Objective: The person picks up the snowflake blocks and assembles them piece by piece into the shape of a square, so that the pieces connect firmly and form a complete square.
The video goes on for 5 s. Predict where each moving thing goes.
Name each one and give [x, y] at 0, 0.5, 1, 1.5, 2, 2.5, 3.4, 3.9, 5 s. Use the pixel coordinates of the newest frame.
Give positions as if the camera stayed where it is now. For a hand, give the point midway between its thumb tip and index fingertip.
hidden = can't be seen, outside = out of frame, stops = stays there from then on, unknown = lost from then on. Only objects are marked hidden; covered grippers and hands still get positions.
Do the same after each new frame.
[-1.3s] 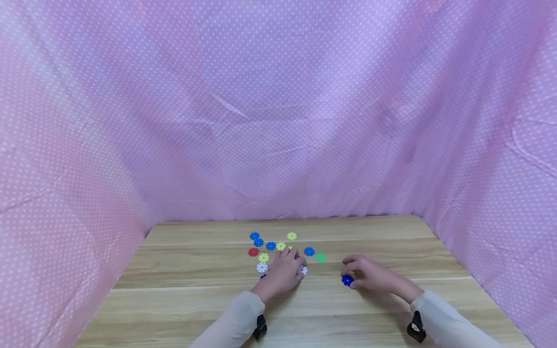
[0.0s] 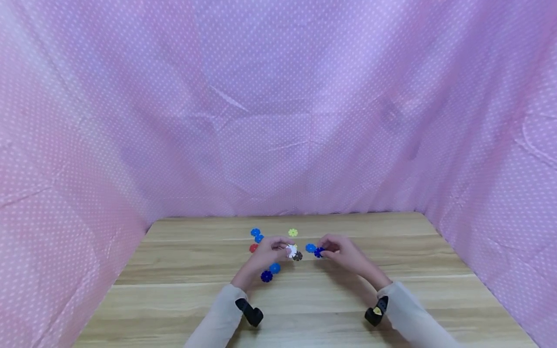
white snowflake block: [292, 250] [293, 249] [292, 248] [290, 248] [290, 247] [285, 246] [273, 246] [285, 255] [282, 250]
dark blue snowflake block: [319, 252] [303, 246] [299, 245] [297, 246] [296, 246] [293, 245] [282, 246] [294, 254] [291, 250]
green snowflake block: hidden hidden hidden hidden hidden hidden [320, 255] [323, 254] [300, 249]
right hand: [318, 254] [303, 249] [299, 247] [298, 250] [297, 249] [294, 247] [319, 255] [320, 258] [301, 249]

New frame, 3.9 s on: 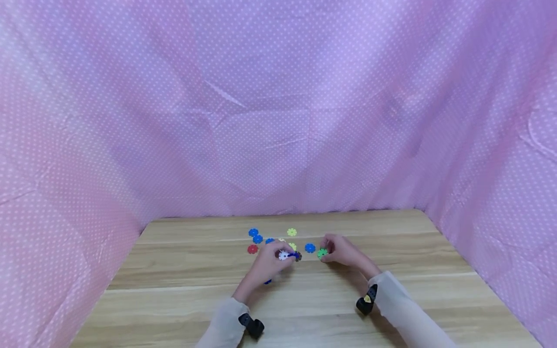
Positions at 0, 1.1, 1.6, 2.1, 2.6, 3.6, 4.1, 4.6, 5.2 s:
white snowflake block: [284, 255] [281, 250] [281, 249] [281, 247] stops
dark blue snowflake block: [293, 254] [290, 250] [291, 247] stops
green snowflake block: [323, 253] [300, 248] [298, 244] stops
left hand: [293, 259] [292, 254] [292, 251] [292, 250] [292, 248] [292, 246] [294, 249] [293, 244] [292, 244]
right hand: [320, 257] [300, 249] [299, 246] [300, 245] [300, 244] stops

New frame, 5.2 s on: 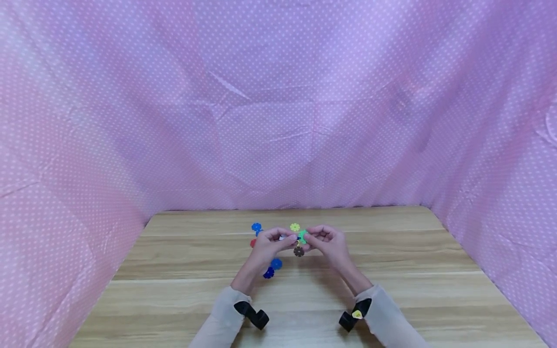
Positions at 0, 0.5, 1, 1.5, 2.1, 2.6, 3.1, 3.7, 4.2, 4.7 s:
white snowflake block: [282, 238] [282, 238] [277, 237] [261, 235] [253, 236] [254, 236] [257, 234] stops
dark blue snowflake block: [292, 238] [293, 237] [285, 236] [269, 234] [260, 235] [261, 235] [265, 233] [267, 233] stops
green snowflake block: [302, 236] [301, 235] [294, 235] [278, 234] [268, 235] [270, 234] [273, 231] [275, 231] [277, 235] [277, 236]
blue snowflake block: [277, 263] [277, 263] [277, 263] [277, 263] [275, 263] [288, 264] [289, 229] [286, 229] [285, 232] [285, 234]
left hand: [293, 239] [295, 238] [294, 236] [279, 237] [269, 237] [271, 237] [276, 235] [278, 234] [280, 238] [280, 238]
right hand: [304, 237] [304, 236] [296, 237] [283, 245] [270, 268] [282, 269] [287, 231] [286, 230] [286, 234] [285, 235]

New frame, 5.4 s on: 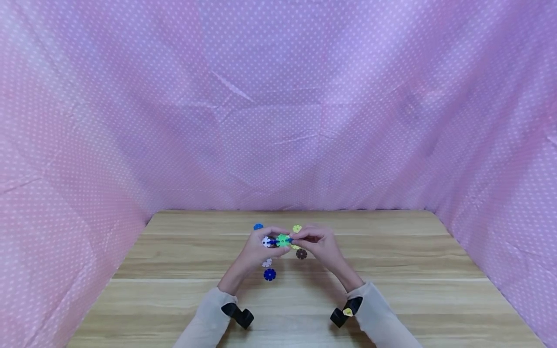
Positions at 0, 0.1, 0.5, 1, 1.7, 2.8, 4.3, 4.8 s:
brown snowflake block: [301, 254] [301, 254] [301, 254] [301, 254] [303, 258] [295, 229] stops
right hand: [290, 242] [289, 242] [288, 240] [291, 243] [301, 263] [294, 230] stops

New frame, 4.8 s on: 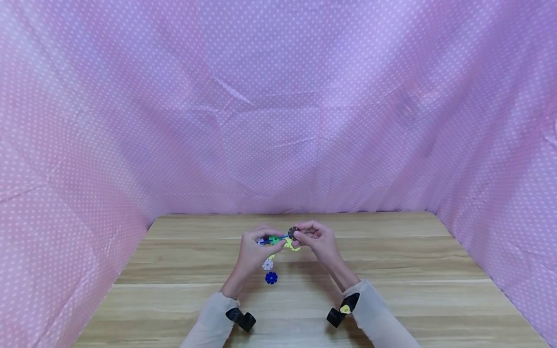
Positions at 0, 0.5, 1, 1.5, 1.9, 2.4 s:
white snowflake block: [259, 242] [263, 242] [270, 270] [259, 269] stops
dark blue snowflake block: [265, 240] [269, 240] [277, 261] [271, 259] [267, 258] [262, 257]
green snowflake block: [274, 240] [277, 240] [284, 254] [278, 252] [273, 250] [268, 248]
brown snowflake block: [292, 232] [293, 232] [292, 239] [279, 235] [273, 231] [274, 231]
dark blue snowflake block: [272, 277] [272, 277] [272, 277] [272, 277] [272, 283] [284, 279]
left hand: [282, 241] [285, 242] [286, 240] [277, 239] [271, 232] [270, 230]
right hand: [293, 234] [294, 233] [292, 238] [284, 257] [271, 288] [282, 283]

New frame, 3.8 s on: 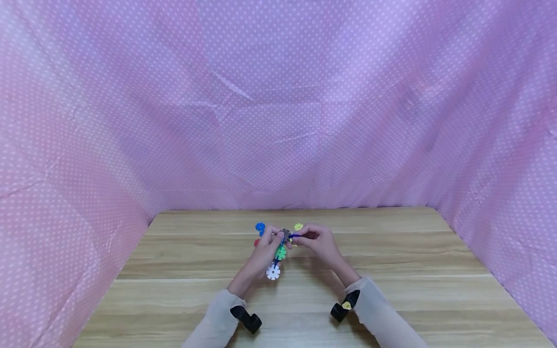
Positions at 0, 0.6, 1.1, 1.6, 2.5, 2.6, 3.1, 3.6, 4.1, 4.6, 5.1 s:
white snowflake block: [273, 273] [274, 272] [287, 281] [309, 297] [312, 299] [312, 299] [312, 297] [306, 294] [302, 284] [306, 282] [300, 287]
dark blue snowflake block: [276, 262] [278, 262] [288, 270] [307, 287] [310, 288] [310, 288] [309, 286] [305, 284] [301, 274] [305, 272] [298, 278]
green snowflake block: [281, 252] [282, 253] [288, 260] [304, 276] [307, 277] [306, 276] [306, 275] [304, 273] [303, 265] [306, 263] [296, 267]
blue snowflake block: [284, 243] [287, 247] [290, 250] [302, 266] [306, 266] [306, 267] [305, 266] [303, 264] hidden hidden hidden
brown snowflake block: [286, 234] [287, 233] [290, 241] [299, 260] hidden hidden hidden hidden [299, 245] [300, 242] hidden
dark blue snowflake block: [294, 236] [295, 235] [297, 240] [308, 254] [312, 256] [312, 256] [312, 254] [312, 253] [310, 246] [312, 244] hidden
left hand: [281, 237] [281, 236] [287, 244] [304, 256] [309, 257] [309, 257] [308, 255] [307, 253] [307, 246] [309, 244] [304, 247]
right hand: [292, 240] [293, 238] [295, 245] [306, 260] [314, 246] [315, 247] [323, 249] [319, 249] [317, 244] [317, 244] [311, 245]

